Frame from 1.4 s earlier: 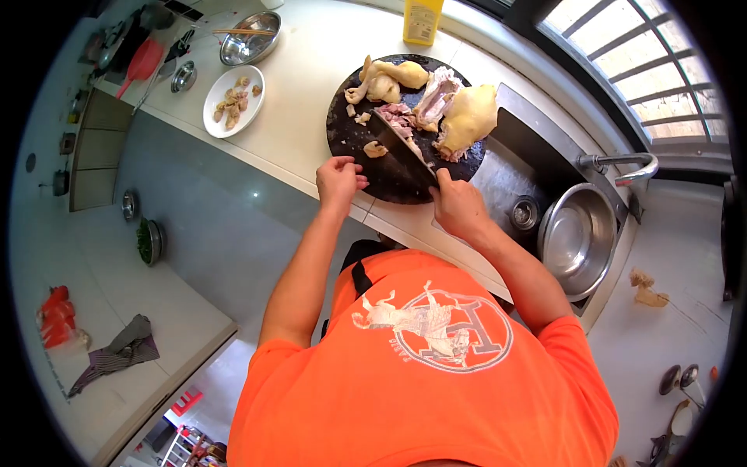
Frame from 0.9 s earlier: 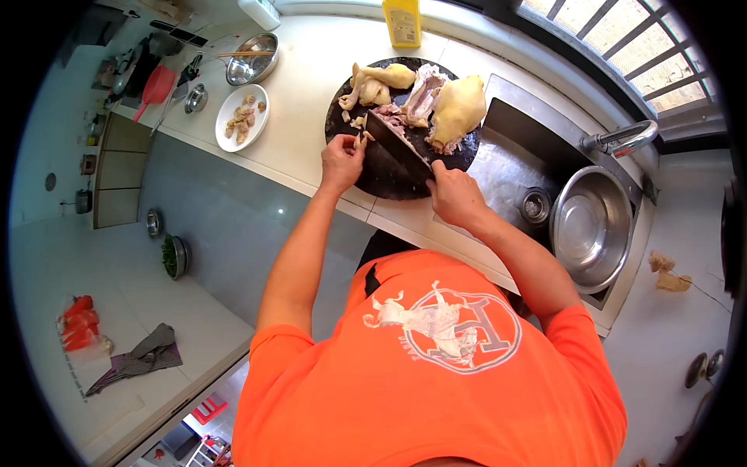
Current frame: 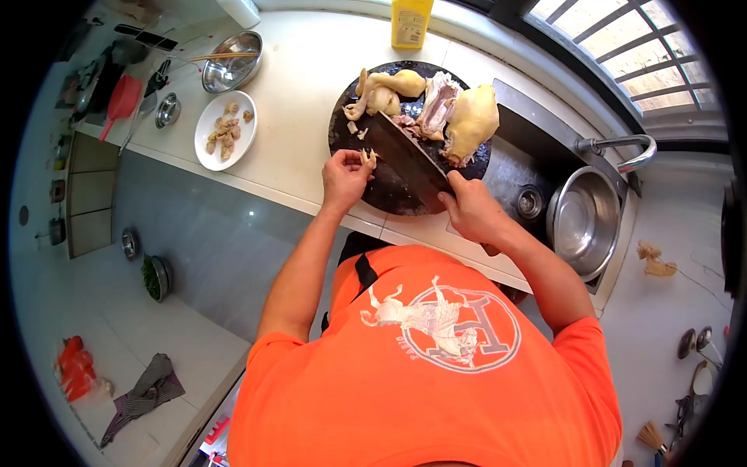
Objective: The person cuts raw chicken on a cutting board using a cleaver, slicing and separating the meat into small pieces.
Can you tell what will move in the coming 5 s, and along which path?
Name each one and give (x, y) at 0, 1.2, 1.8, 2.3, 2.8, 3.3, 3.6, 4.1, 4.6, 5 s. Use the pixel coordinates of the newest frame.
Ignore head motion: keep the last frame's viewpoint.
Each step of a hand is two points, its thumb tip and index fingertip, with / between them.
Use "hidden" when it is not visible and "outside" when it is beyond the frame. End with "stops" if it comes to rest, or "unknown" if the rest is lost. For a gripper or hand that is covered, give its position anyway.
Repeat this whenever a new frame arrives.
steel cleaver: (409, 162) (394, 164) (405, 175) (401, 177) (390, 181) (390, 186) (387, 181) (381, 185) (373, 179) (371, 188)
chicken foot: (368, 161) (368, 168) (367, 169) (364, 173) (359, 175) (359, 176) (356, 176) (353, 180) (345, 184) (335, 186)
left hand: (374, 160)/(365, 158) (372, 167)/(365, 168) (371, 174)/(361, 159) (360, 176)/(361, 173) (356, 174)/(357, 177) (358, 177)/(359, 181) (356, 175)/(357, 177) (350, 177)/(350, 187) (345, 180)/(342, 191) (337, 185)/(339, 191)
right hand: (443, 198)/(452, 193) (430, 196)/(441, 184) (444, 212)/(449, 206) (445, 217)/(445, 207) (429, 228)/(430, 218) (428, 231)/(430, 223) (428, 223)/(429, 217) (416, 221)/(426, 217) (418, 216)/(419, 208) (412, 215)/(417, 212)

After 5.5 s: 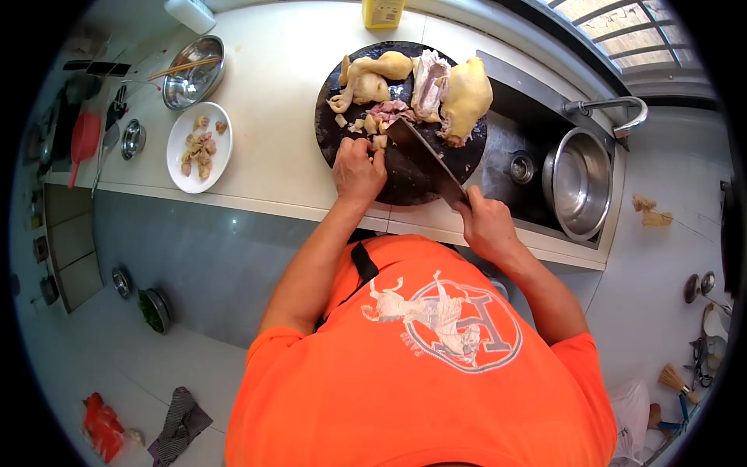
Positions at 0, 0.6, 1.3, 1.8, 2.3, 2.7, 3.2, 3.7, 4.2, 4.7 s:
steel cleaver: (428, 163) (405, 163) (390, 168) (383, 163) (426, 161) (439, 141) (405, 190) (390, 187) (396, 146) (368, 125)
chicken foot: (371, 153) (360, 167) hidden hidden hidden hidden hidden hidden hidden hidden
chicken leg: (391, 65) (391, 65) (391, 65) (391, 65) (391, 65) (391, 65) (391, 65) (392, 63) (326, 123) (368, 171)
pile of chopped chicken pieces: (385, 118) (385, 118) (385, 118) (385, 118) (385, 118) (401, 128) (400, 132) (400, 132) (406, 126) (396, 122)
left hand: (380, 149)/(369, 147) (362, 161)/(360, 177) (361, 168)/(353, 175) (373, 182)/(366, 181) (371, 156)/(363, 154) (406, 148)/(384, 110) (358, 79)/(354, 65) (378, 61)/(375, 62) (299, 137)/(308, 147) (351, 192)/(350, 193)
right hand: (458, 205)/(470, 203) (444, 201)/(452, 197) (443, 205)/(442, 198) (433, 194)/(435, 186) (464, 204)/(468, 197) (474, 189)/(475, 184) (449, 233)/(452, 226) (437, 228)/(439, 217) (428, 186)/(437, 178) (420, 170)/(429, 155)

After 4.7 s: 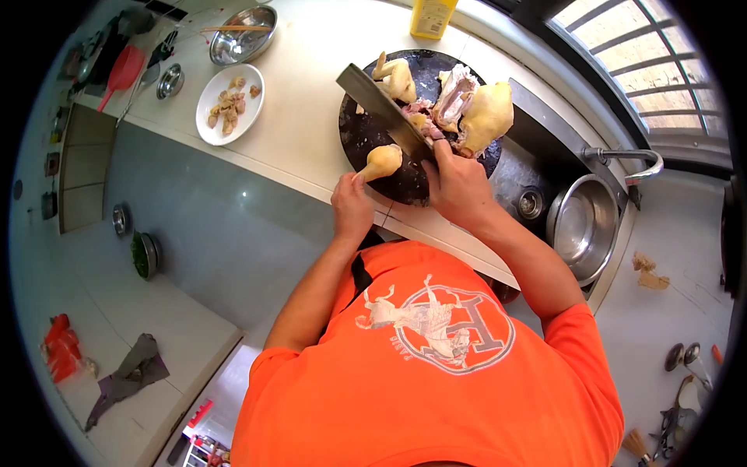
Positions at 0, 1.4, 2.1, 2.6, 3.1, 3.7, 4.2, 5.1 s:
steel cleaver: (386, 113) (361, 123) (397, 144) (376, 142) (373, 152) (412, 136) (376, 121) (392, 139)
chicken leg: (379, 163) (378, 166) (381, 168) (383, 171) (384, 177) (403, 167) (403, 167) (396, 168)
left hand: (357, 177)/(357, 179) (362, 182)/(360, 182) (363, 176)/(349, 174) (375, 189)/(367, 192) (374, 189)/(365, 192) (388, 180)/(376, 182) (395, 183)/(386, 189) (399, 186)/(389, 185)
right hand: (424, 166)/(436, 154) (408, 160)/(416, 143) (438, 175)/(446, 160) (423, 176)/(425, 164) (421, 176)/(424, 161) (449, 174)/(458, 162) (420, 171)/(434, 158) (434, 182)/(445, 172)

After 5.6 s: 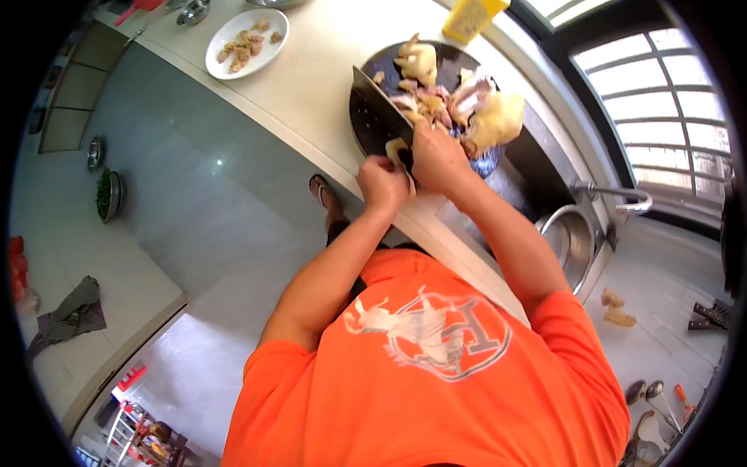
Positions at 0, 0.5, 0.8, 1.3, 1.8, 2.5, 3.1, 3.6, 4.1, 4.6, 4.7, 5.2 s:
steel cleaver: (384, 111) (396, 89) (373, 115) (414, 94) (392, 79) (395, 104) (380, 99) (411, 118) (436, 137) (391, 108) (386, 80) (404, 105)
chicken leg: (394, 149) (389, 144) (386, 150) (407, 135) (401, 138) (395, 151) (392, 144) (390, 144) (400, 140) (394, 144) (398, 141) (388, 144)
left hand: (397, 163)/(391, 165) (388, 158)/(382, 160) (385, 161)/(379, 161) (401, 149)/(397, 146) (397, 167)/(396, 156) (391, 167)/(390, 160) (405, 161)/(399, 163) (394, 156)/(381, 150) (392, 152)/(389, 139) (388, 155)/(390, 149) (390, 155)/(392, 150) (383, 150)/(384, 143)
right hand: (420, 155)/(425, 138) (429, 141)/(441, 126) (414, 159)/(417, 143) (440, 145)/(451, 123) (435, 139)/(443, 127) (425, 146)/(435, 137) (410, 143)/(419, 128) (451, 163)/(452, 148) (461, 177)/(472, 167) (422, 146)/(434, 137) (434, 137)/(440, 122) (431, 139)/(441, 123)

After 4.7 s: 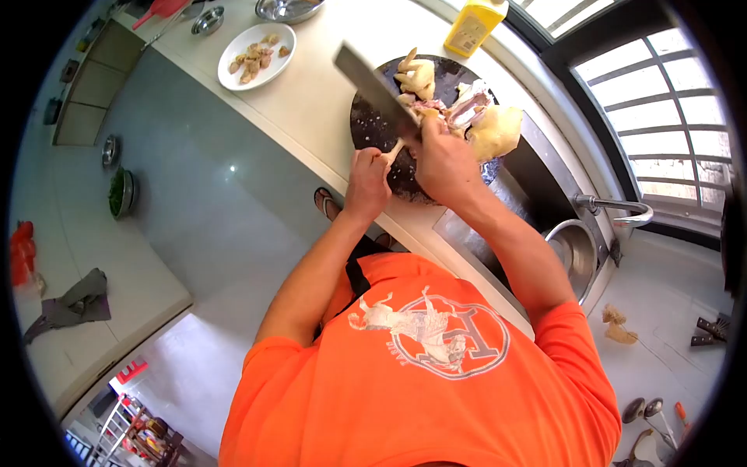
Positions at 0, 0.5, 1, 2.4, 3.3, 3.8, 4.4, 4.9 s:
steel cleaver: (378, 95) (400, 119) (377, 123) (425, 142) (421, 134) (413, 145) (395, 134) (406, 148)
chicken leg: (393, 153) (383, 156) (384, 158) (399, 154) (395, 138) (393, 146) (390, 139) (395, 114)
left hand: (386, 167)/(387, 162) (378, 162)/(380, 155) (381, 165)/(381, 161) (389, 157)/(403, 148) (389, 142)/(392, 133) (388, 149)/(394, 143) (388, 146)/(390, 140) (434, 69)/(416, 76)
right hand: (424, 149)/(430, 134) (425, 151)/(435, 136) (414, 169)/(420, 159) (442, 186)/(454, 170) (433, 183)/(445, 186) (430, 199)/(440, 197) (418, 190)/(423, 182) (427, 187)/(431, 182)

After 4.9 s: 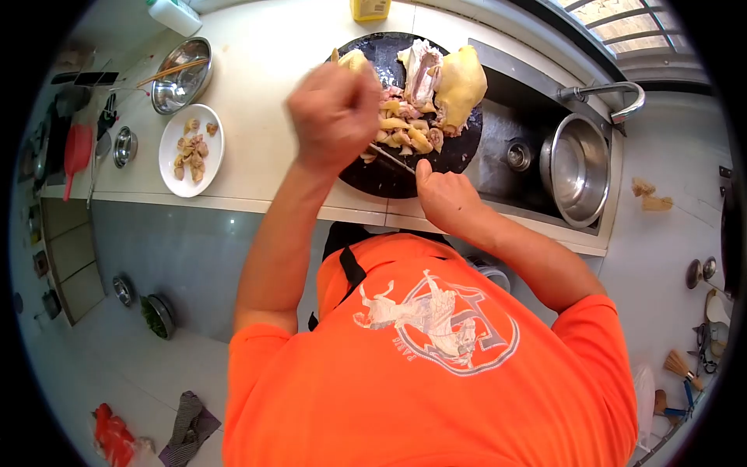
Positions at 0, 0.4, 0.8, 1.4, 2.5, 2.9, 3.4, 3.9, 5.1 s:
steel cleaver: (390, 160) (400, 158) (379, 145) (385, 148) (360, 147) (358, 148) (373, 155) (424, 143) (387, 154)
chicken leg: (368, 158) (368, 158) (368, 158) (315, 204) (356, 166) (358, 169) (336, 157) (381, 141) hidden
left hand: (376, 83)/(363, 103) (411, 107)/(401, 117) (278, 158)/(272, 162) (322, 193)/(316, 196) (363, 175)/(362, 172) (365, 183)/(366, 183) (340, 155)/(335, 159) (387, 157)/(388, 145) (392, 184)/(376, 170)
right hand: (430, 186)/(431, 179) (429, 185)/(429, 176) (434, 177)/(435, 166) (428, 177)/(437, 169) (416, 179)/(414, 167) (414, 183)/(413, 174) (416, 189)/(424, 181) (451, 192)/(463, 189) (437, 187)/(442, 178)

